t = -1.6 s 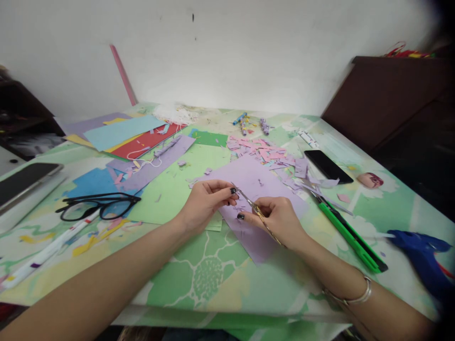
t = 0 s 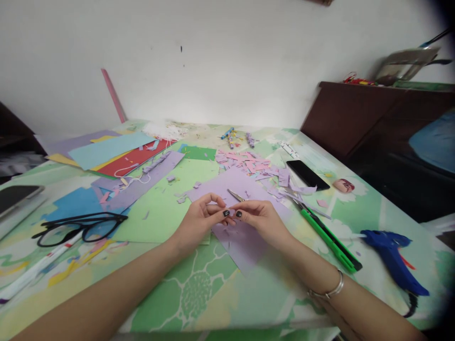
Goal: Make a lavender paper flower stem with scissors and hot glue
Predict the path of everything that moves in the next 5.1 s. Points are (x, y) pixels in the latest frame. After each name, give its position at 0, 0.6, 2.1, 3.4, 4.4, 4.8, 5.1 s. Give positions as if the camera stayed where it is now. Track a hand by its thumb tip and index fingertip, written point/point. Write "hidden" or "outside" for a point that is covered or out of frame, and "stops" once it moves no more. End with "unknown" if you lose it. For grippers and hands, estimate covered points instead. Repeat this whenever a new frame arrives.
small lavender paper piece: (232, 212) (232, 213) (231, 213) (222, 209) hidden hidden hidden
dotted lavender paper tube: (156, 162) (156, 162) (156, 162) (156, 162) (165, 166) (165, 168) (174, 162)
left hand: (232, 210)/(225, 208) (234, 211)/(224, 208) (231, 213)/(226, 205) (220, 204)/(219, 203) (218, 206)/(220, 201) (218, 207)/(220, 204) (217, 211)/(219, 204)
right hand: (235, 213)/(228, 211) (236, 211)/(229, 213) (239, 212)/(232, 210) (249, 186)/(246, 189) (170, 145)/(172, 145) (168, 145)/(171, 146) unknown

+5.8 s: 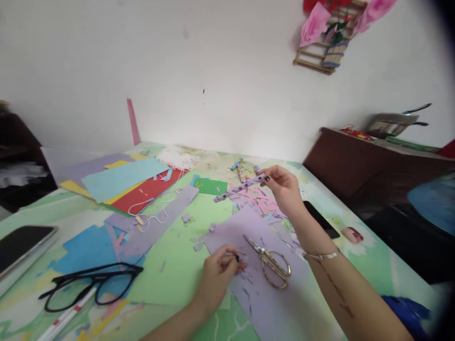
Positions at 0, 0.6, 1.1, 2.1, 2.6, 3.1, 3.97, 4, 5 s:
small lavender paper piece: (242, 260) (233, 237) (249, 227) (212, 259) (210, 261) (210, 261) hidden hidden hidden
small lavender paper piece: (213, 227) (213, 227) (213, 227) (213, 227) (213, 225) (222, 221) (256, 224) (257, 224) (251, 222)
dotted lavender paper tube: (240, 189) (252, 256) (248, 258) (257, 248) (257, 254) (258, 253) (259, 254) (259, 254) (258, 258)
left hand: (240, 257)/(239, 256) (230, 238)/(231, 237) (250, 228)/(248, 229) (208, 255)/(208, 257) (209, 226)/(216, 223) (224, 225)/(223, 222) (257, 223)/(257, 223) (257, 223)/(256, 223) (252, 221)/(247, 220)
right hand: (263, 177)/(263, 178) (263, 220)/(261, 219) (255, 230)/(251, 222) (261, 223)/(260, 213) (259, 225)/(257, 217) (260, 227)/(256, 218) (261, 228)/(259, 220) (261, 228)/(259, 220) (262, 232)/(263, 227)

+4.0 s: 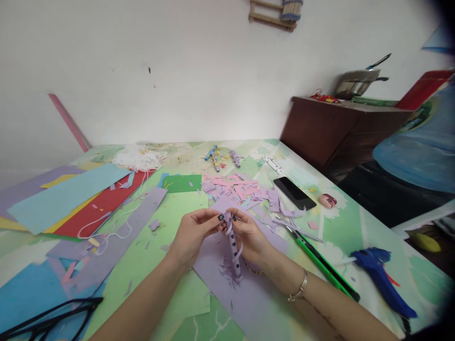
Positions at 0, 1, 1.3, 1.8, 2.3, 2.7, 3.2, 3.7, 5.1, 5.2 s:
small lavender paper piece: (226, 217) (221, 216) (218, 223) (228, 233) (236, 241) (228, 235) (226, 240) (228, 249) (229, 244) (229, 244)
dotted lavender paper tube: (234, 246) (237, 250) (268, 252) (389, 261) (394, 266) (321, 230) (232, 259) (235, 273) (231, 276) (231, 276)
left hand: (224, 217)/(224, 217) (220, 216)/(216, 215) (220, 224)/(218, 217) (232, 237)/(230, 232) (239, 246)/(237, 242) (230, 239)/(229, 236) (231, 245)/(228, 242) (235, 253)/(233, 254) (229, 247)/(230, 248) (228, 247)/(230, 247)
right hand: (231, 220)/(230, 211) (235, 223)/(237, 217) (304, 247)/(303, 234) (361, 267)/(360, 259) (374, 238)/(372, 227) (329, 241)/(315, 228) (243, 316)/(228, 304) (242, 320)/(233, 294) (370, 279)/(390, 273) (367, 278)/(387, 273)

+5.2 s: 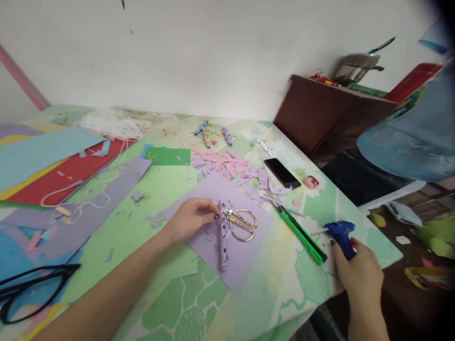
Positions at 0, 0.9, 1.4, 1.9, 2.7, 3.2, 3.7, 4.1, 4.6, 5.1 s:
small lavender paper piece: (218, 214) (209, 198) (199, 186) (212, 208) (208, 232) (208, 232) (208, 231) (209, 227) (212, 203) (206, 185)
blue hot glue gun: (342, 236) (410, 241) (316, 228) (290, 257) (280, 262) (280, 261) (281, 261) (285, 261) (360, 229) (347, 231)
left hand: (218, 217)/(219, 217) (210, 196)/(207, 196) (205, 189)/(203, 189) (214, 223)/(201, 230) (212, 221)/(208, 228) (212, 222)/(208, 227) (211, 220)/(208, 226) (210, 220)/(207, 226) (205, 203)/(208, 199) (202, 186)/(201, 185)
right hand: (335, 243)/(350, 239) (361, 261)/(362, 242) (292, 246)/(273, 236) (293, 287)/(249, 282) (284, 291)/(252, 290) (280, 284)/(253, 285) (280, 282)/(258, 289) (279, 283)/(256, 290) (337, 237)/(346, 237) (307, 237)/(307, 233)

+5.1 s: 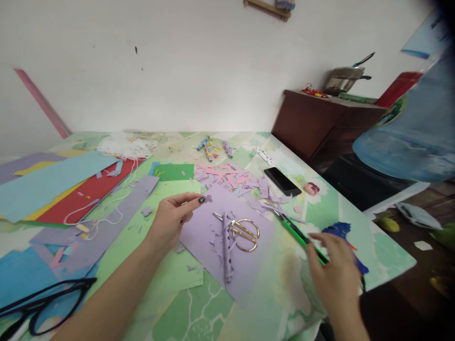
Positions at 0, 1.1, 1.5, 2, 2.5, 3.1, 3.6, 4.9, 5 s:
small lavender paper piece: (208, 199) (218, 206) (217, 208) (218, 210) stops
dotted lavender paper tube: (227, 248) (229, 235) (227, 235) (227, 236) (226, 235) (224, 236) stops
left hand: (204, 200)/(204, 199) (215, 208)/(215, 209) (215, 208)/(216, 207) (215, 210)/(215, 209) (215, 208)/(215, 208) (214, 208)/(215, 207) (212, 209)/(213, 204) (214, 210)/(215, 208) (214, 210)/(214, 208)
right hand: (308, 245)/(307, 240) (231, 257)/(234, 260) (230, 258)/(233, 259) (230, 259)/(232, 259) (230, 259)/(231, 259) (229, 260)/(231, 261) (228, 260)/(229, 261) (227, 262)/(227, 264) (227, 262)/(227, 265)

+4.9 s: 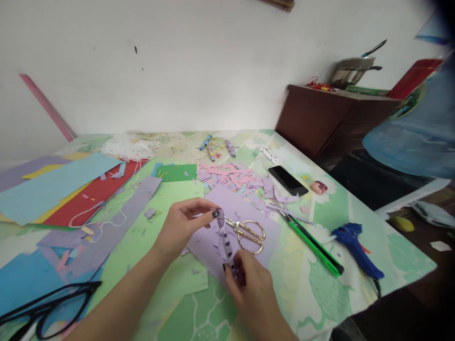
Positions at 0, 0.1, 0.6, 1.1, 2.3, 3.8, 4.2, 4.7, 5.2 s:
dotted lavender paper tube: (227, 243) (227, 243) (226, 243) (227, 244) (236, 240) (233, 220) (221, 231) (230, 235) (241, 240)
left hand: (218, 213)/(218, 211) (217, 213)/(218, 211) (219, 212)/(218, 212) (219, 211)/(219, 209) (234, 232)/(243, 226) (224, 234)/(225, 219) (228, 252)/(221, 238) (225, 251)/(227, 243) (228, 254)/(232, 247)
right hand: (232, 266)/(233, 269) (232, 267)/(232, 269) (230, 267)/(231, 269) (230, 267)/(232, 270) (242, 257)/(245, 258) (227, 253)/(234, 257) (217, 259)/(224, 261) (259, 235)/(251, 226) (259, 236)/(259, 231)

